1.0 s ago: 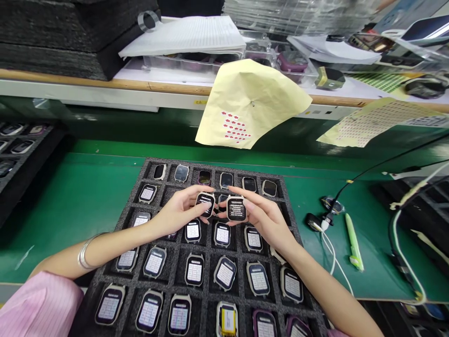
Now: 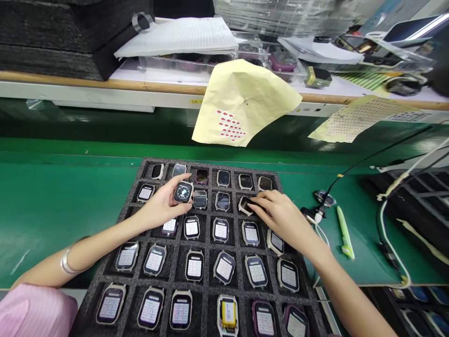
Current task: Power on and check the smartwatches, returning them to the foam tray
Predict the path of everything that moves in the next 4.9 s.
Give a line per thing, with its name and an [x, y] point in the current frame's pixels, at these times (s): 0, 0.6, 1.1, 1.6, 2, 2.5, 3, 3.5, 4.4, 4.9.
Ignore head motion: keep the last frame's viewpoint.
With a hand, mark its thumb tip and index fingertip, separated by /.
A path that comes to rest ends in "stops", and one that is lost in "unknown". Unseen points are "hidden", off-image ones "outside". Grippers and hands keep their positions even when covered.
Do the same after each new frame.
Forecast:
silver square smartwatch: [184, 192] [189, 206] [192, 204] [194, 202] [196, 201] [196, 200] [195, 197] [194, 194] [202, 201] [203, 202]
silver square smartwatch: [246, 205] [253, 202] [235, 203] [231, 202] [228, 202] [228, 203] [227, 202] [231, 203] stops
left hand: [193, 204]/[192, 176] [203, 210]/[198, 189] unknown
right hand: [253, 205]/[249, 204] [246, 208]/[242, 204] [248, 204]/[227, 178] [235, 202]/[220, 185] [230, 204]/[220, 186] [229, 206]/[221, 187] [227, 204]/[219, 187] [229, 206]/[221, 188] [231, 202]/[222, 183] [227, 205]/[220, 187]

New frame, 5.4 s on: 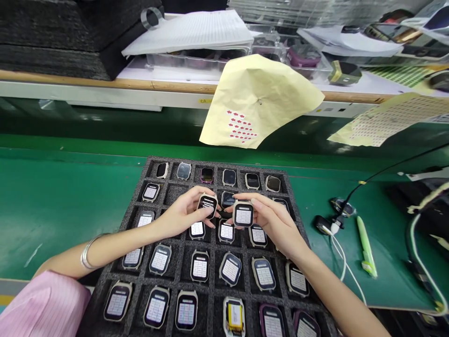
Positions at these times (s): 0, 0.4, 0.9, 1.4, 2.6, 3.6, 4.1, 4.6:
silver square smartwatch: [207, 207] [206, 206] [198, 195] [189, 199] [195, 207] [194, 199] [195, 199] [198, 201]
silver square smartwatch: [243, 214] [245, 210] [255, 205] hidden hidden hidden hidden hidden
silver square smartwatch: [228, 200] [228, 200] [228, 200] [217, 205] [225, 209] stops
left hand: [213, 209]/[216, 197] [214, 206]/[214, 196] [207, 206]/[206, 181] [203, 206]/[203, 185] [203, 211]/[211, 195] [202, 206]/[209, 191] [200, 206]/[207, 194] unknown
right hand: [251, 199]/[234, 196] [242, 221]/[236, 192] [243, 205]/[235, 195] [217, 202]/[216, 200] [228, 214]/[220, 194] stops

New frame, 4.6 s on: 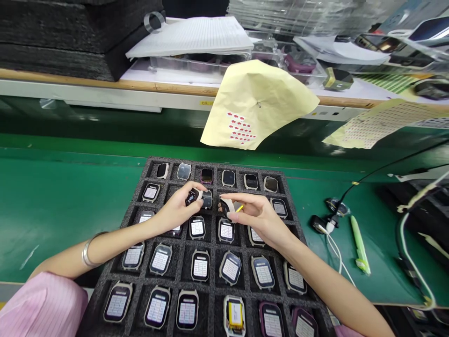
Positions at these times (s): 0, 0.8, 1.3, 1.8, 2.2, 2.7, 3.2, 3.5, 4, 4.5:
silver square smartwatch: [199, 200] [204, 203] [204, 204] [203, 206] [202, 205] [191, 200] [168, 193] [168, 193] [168, 193] hidden
silver square smartwatch: [227, 207] [235, 204] [234, 209] [238, 211] [237, 206] [231, 200] hidden hidden hidden hidden
silver square smartwatch: [207, 200] [207, 200] [207, 200] [207, 200] [207, 200] [207, 200] [201, 198] [198, 192] [201, 192] [200, 200]
silver square smartwatch: [162, 169] [162, 169] [162, 169] [162, 169] [162, 169] [162, 169] [162, 169] [164, 167] [156, 160] [171, 181]
right hand: [228, 213]/[222, 195] [236, 202]/[226, 184] [230, 209]/[222, 189] [242, 194]/[223, 191] [233, 208]/[225, 187] [221, 206]/[216, 190] [199, 202]/[198, 195] [199, 196]/[199, 190] [211, 186]/[202, 171] [212, 195]/[198, 181]

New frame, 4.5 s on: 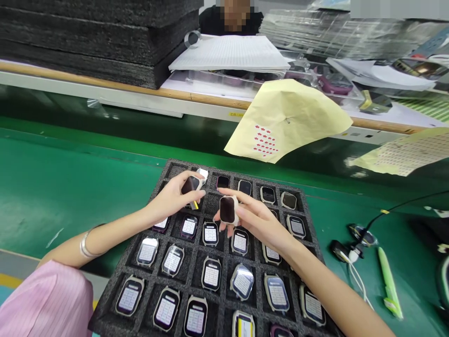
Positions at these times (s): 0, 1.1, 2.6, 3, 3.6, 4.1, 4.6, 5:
silver square smartwatch: [228, 210] [229, 212] [230, 215] [232, 208] [238, 203] [238, 204] [215, 202] [216, 205]
silver square smartwatch: [192, 186] [196, 200] [196, 195] [196, 194] [206, 196] [204, 195] [181, 169] [190, 183]
left hand: [205, 192]/[204, 180] [205, 205]/[212, 189] [206, 201]/[210, 182] [206, 201]/[208, 186] [207, 198]/[213, 188] [204, 204]/[212, 184] [184, 173]/[190, 161] [192, 190]/[199, 173]
right hand: [233, 205]/[218, 190] [233, 210]/[220, 192] [233, 211]/[219, 194] [227, 224]/[222, 189] [227, 218]/[228, 188] [234, 206]/[230, 190] [218, 211]/[209, 190] [202, 177]/[200, 175]

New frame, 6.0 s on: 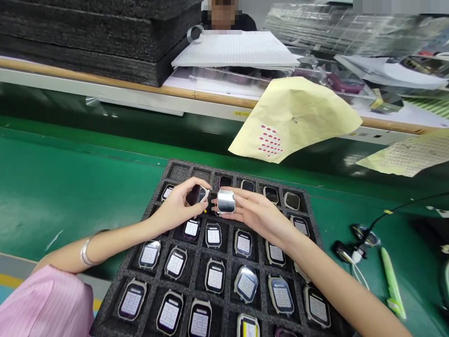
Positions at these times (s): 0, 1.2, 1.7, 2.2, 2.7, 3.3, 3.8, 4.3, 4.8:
silver square smartwatch: [197, 195] [203, 203] [203, 201] [202, 200] [201, 209] [200, 201] [201, 201] [207, 195] [208, 197]
silver square smartwatch: [226, 201] [232, 210] [232, 208] [230, 210] [233, 209] [233, 211] [237, 209] [235, 204] [238, 207]
left hand: [208, 202]/[211, 189] [209, 210]/[215, 200] [208, 209]/[214, 198] [208, 208]/[214, 198] [205, 215]/[217, 206] [205, 209]/[213, 199] [206, 210]/[214, 201] [210, 198]/[214, 185] [211, 203]/[216, 185]
right hand: [233, 194]/[221, 188] [236, 215]/[228, 195] [236, 214]/[228, 194] [232, 217]/[227, 198] [235, 216]/[228, 197] [234, 217]/[228, 199] [237, 216]/[232, 198] [239, 204]/[229, 188] [240, 207]/[232, 188]

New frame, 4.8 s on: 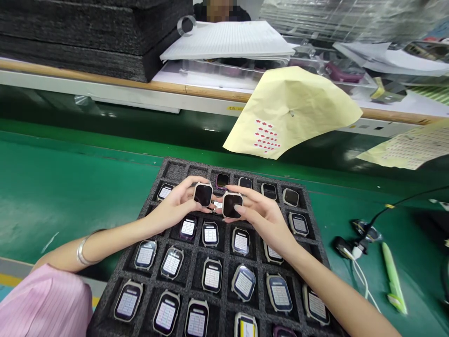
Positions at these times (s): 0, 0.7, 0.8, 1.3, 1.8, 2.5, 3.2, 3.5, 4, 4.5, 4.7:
silver square smartwatch: [203, 195] [195, 197] [194, 200] [194, 201] [195, 206] [195, 199] [197, 198] [203, 195] stops
silver square smartwatch: [232, 205] [226, 207] [227, 210] [227, 213] [229, 215] [230, 212] [226, 210] [230, 205] [232, 208] [234, 211] [233, 211]
left hand: [206, 202]/[211, 183] [204, 206]/[208, 190] [202, 208]/[208, 193] [200, 209]/[209, 194] [202, 213]/[212, 199] [201, 209]/[210, 193] [210, 207]/[209, 187] [204, 202]/[210, 182] [204, 206]/[213, 184] [208, 204]/[213, 186] [209, 198]/[211, 185]
right hand: [235, 204]/[227, 185] [232, 212]/[223, 191] [231, 217]/[224, 198] [230, 221]/[221, 200] [231, 222]/[222, 200] [230, 219]/[220, 198] [230, 213]/[219, 193] [233, 204]/[224, 186] [233, 207]/[225, 186] [239, 200]/[225, 190] [241, 198]/[225, 191]

